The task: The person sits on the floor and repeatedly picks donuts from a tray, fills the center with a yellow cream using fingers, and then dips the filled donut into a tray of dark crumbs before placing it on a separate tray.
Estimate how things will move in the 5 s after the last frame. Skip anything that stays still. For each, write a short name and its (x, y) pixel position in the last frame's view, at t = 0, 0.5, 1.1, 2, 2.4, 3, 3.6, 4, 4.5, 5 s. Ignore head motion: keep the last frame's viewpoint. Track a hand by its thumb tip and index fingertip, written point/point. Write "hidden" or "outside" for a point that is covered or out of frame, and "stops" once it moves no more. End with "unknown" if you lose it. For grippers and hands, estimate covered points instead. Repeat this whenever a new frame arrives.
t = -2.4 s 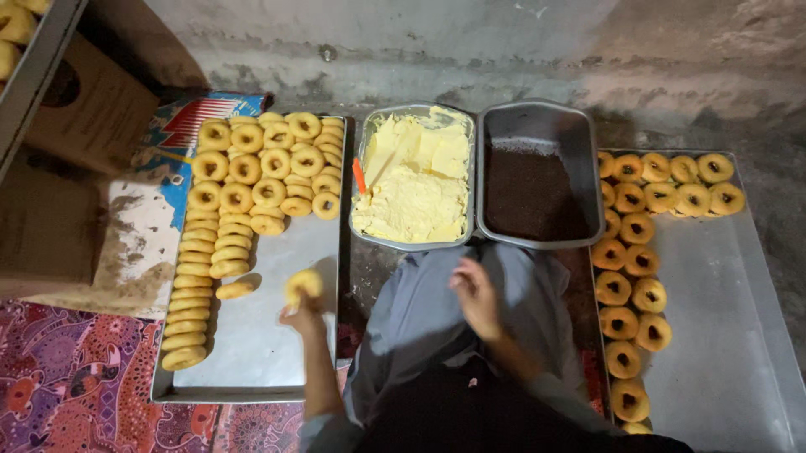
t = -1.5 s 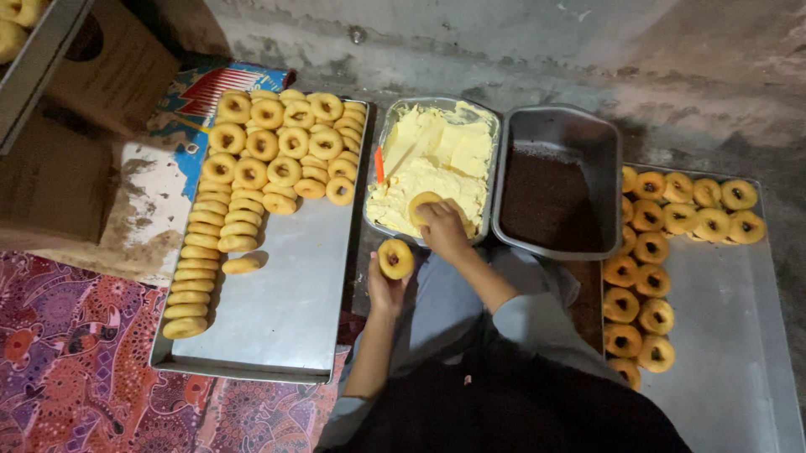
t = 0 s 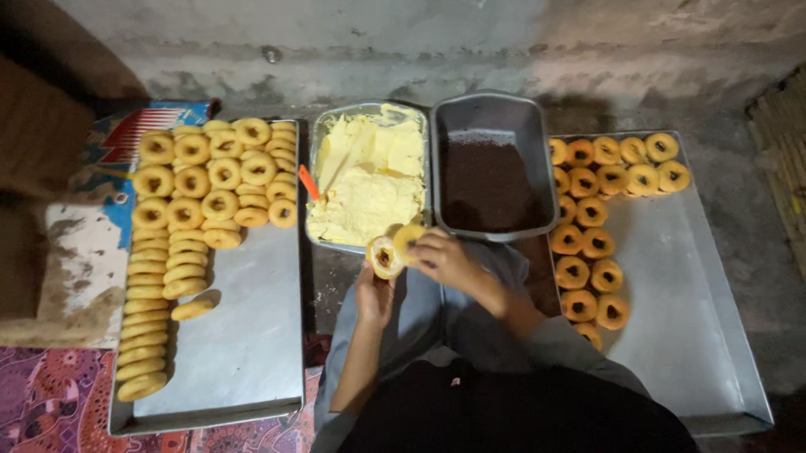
golden ring donut: (409, 243) (498, 208) (518, 206) (642, 286) (622, 367) (623, 352) stops
golden ring donut: (384, 257) (443, 231) (475, 201) (635, 293) (617, 373) hidden hidden hidden hidden hidden
golden ring donut: (141, 386) (141, 386) hidden hidden hidden (140, 375) (218, 352) (394, 282) (365, 266) (350, 260)
golden ring donut: (140, 369) (140, 369) (140, 369) (140, 369) (140, 369) (140, 369) (211, 362) (379, 279) (362, 290) (345, 271)
left hand: (367, 261)/(380, 250) (429, 233)/(440, 229) (463, 198)/(469, 203) (450, 223)/(452, 207) (261, 297)/(261, 291) (159, 345)/(129, 378) (220, 334)/(198, 358) (372, 284)/(362, 276) (340, 280)/(362, 272) (326, 269)/(347, 253)
right hand: (411, 262)/(403, 248) (491, 210)/(494, 199) (536, 205)/(528, 197) (647, 291)/(640, 283) (636, 358)/(630, 358) (643, 338)/(679, 346) (556, 269)/(568, 263) (402, 275)/(399, 264) (373, 280)/(366, 262) (363, 280)/(354, 273)

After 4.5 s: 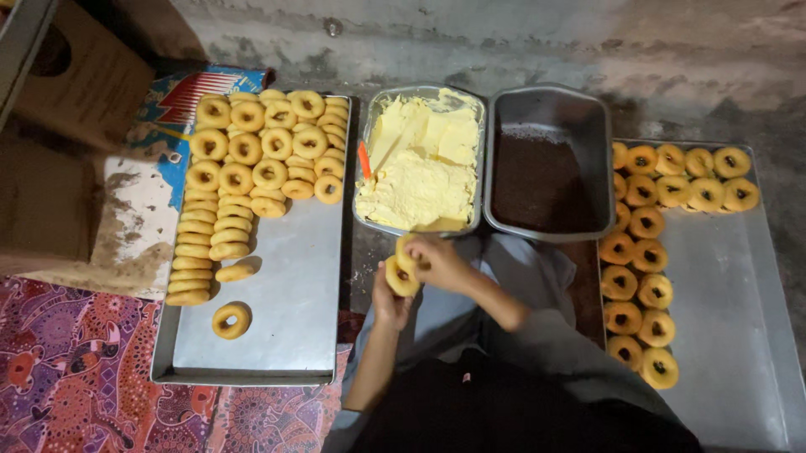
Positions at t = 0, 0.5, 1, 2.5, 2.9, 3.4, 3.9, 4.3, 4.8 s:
golden ring donut: (408, 252) (390, 241) (387, 244) (568, 199) (597, 190) (590, 201) (791, 413) (700, 425) (664, 408)
golden ring donut: (401, 276) (383, 254) (384, 258) (527, 201) (527, 203) (562, 212) (752, 417) (675, 425) hidden
left hand: (379, 263)/(401, 258) (365, 250)/(387, 238) (373, 258)/(387, 245) (522, 210)/(516, 202) (506, 202)/(518, 204) (538, 208)/(546, 207) (429, 221)/(426, 212) (371, 242)/(373, 235) (237, 319)/(222, 350)
right hand: (413, 267)/(408, 248) (402, 266)/(394, 258) (398, 263)/(389, 252) (562, 209)/(559, 202) (582, 208)/(582, 195) (578, 211)/(575, 204) (765, 409)/(771, 406) (677, 407)/(677, 406) (670, 370)/(716, 380)

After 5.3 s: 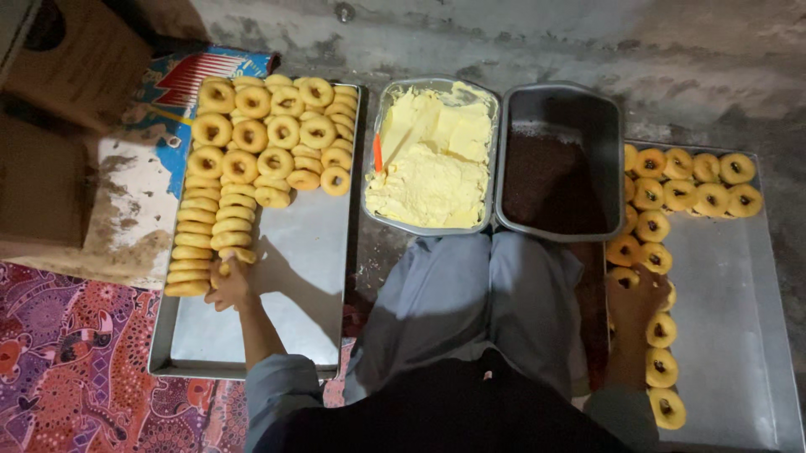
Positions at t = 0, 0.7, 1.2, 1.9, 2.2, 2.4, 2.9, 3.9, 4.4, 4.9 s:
golden ring donut: (228, 268) (379, 265) (428, 263) (393, 253) (401, 247) (395, 249) (398, 245) (442, 244) (534, 199) (541, 205)
golden ring donut: (238, 255) (401, 262) (441, 256) (399, 244) (437, 204) (404, 238) (411, 239) (461, 237) (565, 211) (548, 196)
left hand: (232, 252)/(212, 265) (400, 278)/(379, 268) (427, 261)/(413, 247) (372, 247)/(392, 236) (379, 250)/(393, 236) (377, 246)/(396, 234) (390, 251)/(400, 238) (432, 251)/(441, 236) (531, 206)/(528, 201) (521, 205)/(535, 200)
right hand: (607, 273)/(639, 263) (461, 284)/(455, 263) (439, 289)/(445, 250) (407, 259)/(402, 245) (432, 224)/(427, 212) (406, 257)/(406, 242) (417, 256)/(414, 246) (473, 257)/(470, 245) (585, 214)/(583, 209) (558, 213)/(564, 197)

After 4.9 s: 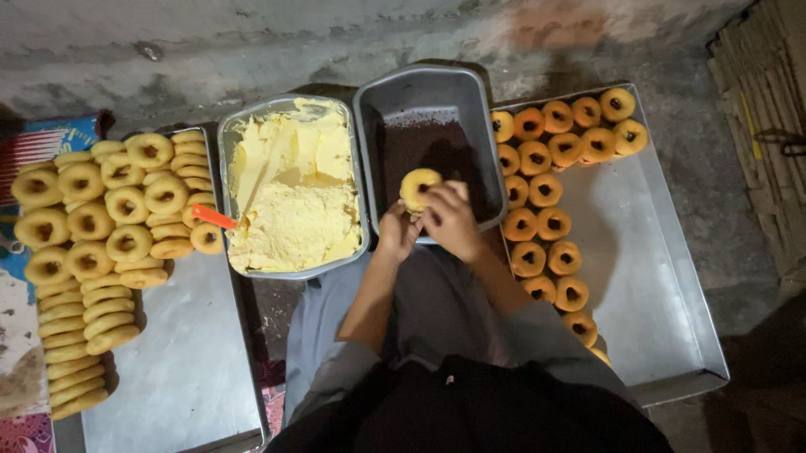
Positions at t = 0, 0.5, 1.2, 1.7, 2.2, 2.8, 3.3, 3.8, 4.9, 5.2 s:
golden ring donut: (416, 200) (506, 210) (631, 390) (623, 386) (619, 384) hidden hidden hidden hidden hidden
golden ring donut: (421, 189) (507, 203) (633, 386) (625, 381) (622, 378) (611, 376) (597, 371) stops
metal tray of plain donuts: (139, 299) (139, 299) (139, 299) (139, 299) (139, 299) (139, 299) (139, 299) (139, 299) (139, 366) (143, 379)
left hand: (405, 201)/(415, 193) (405, 214)/(378, 186) (213, 356)/(204, 357) (217, 359)/(208, 358) (297, 321)/(289, 316) (349, 312)/(335, 303) (344, 313)/(331, 305) (242, 360)/(218, 365) outside outside
right hand: (428, 208)/(425, 193) (520, 217)/(518, 208) (626, 386)/(611, 355) (614, 384)/(615, 366) (614, 382)/(624, 363) (612, 375)/(654, 361) (634, 370)/(662, 370) (660, 371)/(667, 374) (422, 193)/(420, 182) (419, 195)/(421, 187)

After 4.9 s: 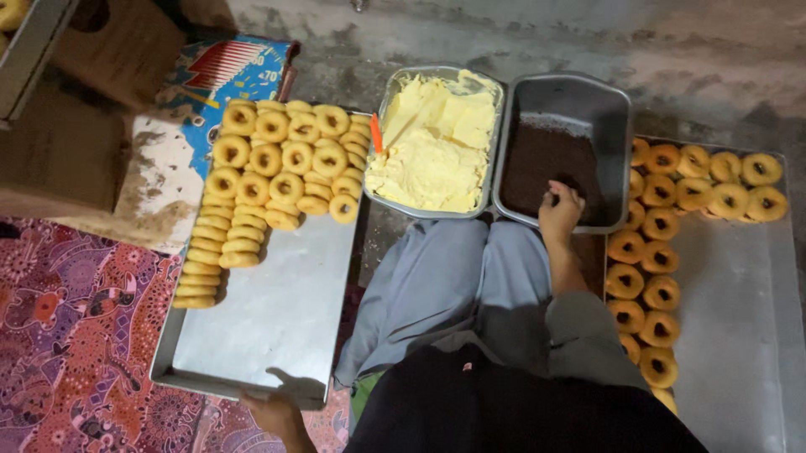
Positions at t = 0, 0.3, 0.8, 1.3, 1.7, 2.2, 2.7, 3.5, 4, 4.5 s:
golden ring donut: hidden hidden hidden (302, 291) (292, 288) (312, 291) (400, 265) (439, 250) (403, 227) (380, 200)
golden ring donut: hidden hidden hidden (302, 277) (294, 281) (304, 301) (395, 283) (428, 253) (398, 241) (377, 220)
golden ring donut: hidden hidden hidden (307, 245) (333, 268) stops
golden ring donut: hidden hidden hidden (302, 266) (300, 271) (289, 282) stops
golden ring donut: hidden hidden hidden (304, 256) (292, 261) (279, 268) stops
golden ring donut: hidden hidden hidden (307, 234) (305, 252) stops
left hand: (272, 386)/(236, 385) (229, 359)/(182, 383) (229, 257)/(190, 263) (341, 242)/(305, 236) (295, 269)/(279, 276) (322, 294)/(293, 296) (393, 271)/(384, 252) (413, 243)/(414, 232) (383, 226)/(388, 216) (355, 215)/(377, 205)
right hand: (546, 191)/(549, 180) (541, 193)/(546, 186) (538, 198)/(543, 192) (540, 206)/(542, 203) (541, 206)/(544, 203) (493, 230)/(493, 227) (418, 280)/(421, 249) (436, 247)/(436, 235) (402, 228)/(406, 223) (387, 217)/(378, 200)

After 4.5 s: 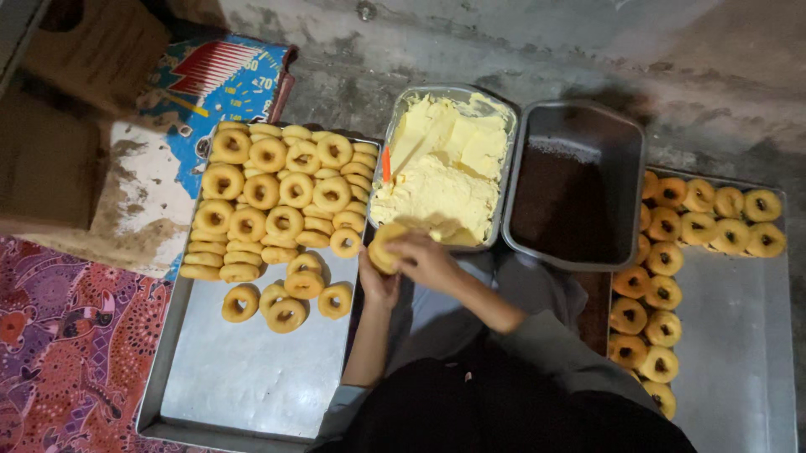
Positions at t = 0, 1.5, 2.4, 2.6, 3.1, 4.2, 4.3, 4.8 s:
golden ring donut: (392, 243) (439, 261) (568, 238) (585, 235) (575, 226) (711, 276) (709, 275) (705, 274)
golden ring donut: (383, 255) (421, 250) (517, 243) (544, 230) (563, 233) (704, 282) (702, 281) hidden
golden ring donut: (335, 301) (335, 301) (335, 301) (335, 301) (335, 301) (335, 301) (335, 301) (344, 251)
golden ring donut: (305, 283) (305, 283) (305, 283) (305, 283) (305, 283) (305, 283) (305, 283) (311, 265)
golden ring donut: (306, 267) (306, 267) (306, 267) (306, 267) (306, 267) (306, 267) (306, 267) (327, 246)
left hand: (360, 249)/(384, 238) (411, 258)/(423, 245) (510, 240)/(514, 240) (538, 237)/(536, 227) (538, 227)/(551, 224) (323, 330)/(312, 331) (326, 314)/(306, 321) (348, 253)/(329, 248)
right hand: (399, 262)/(391, 243) (442, 281)/(436, 271) (561, 239)/(565, 229) (600, 240)/(601, 231) (583, 246)/(589, 228) (714, 274)/(710, 270) (723, 274)/(719, 268) (691, 312)/(691, 312)

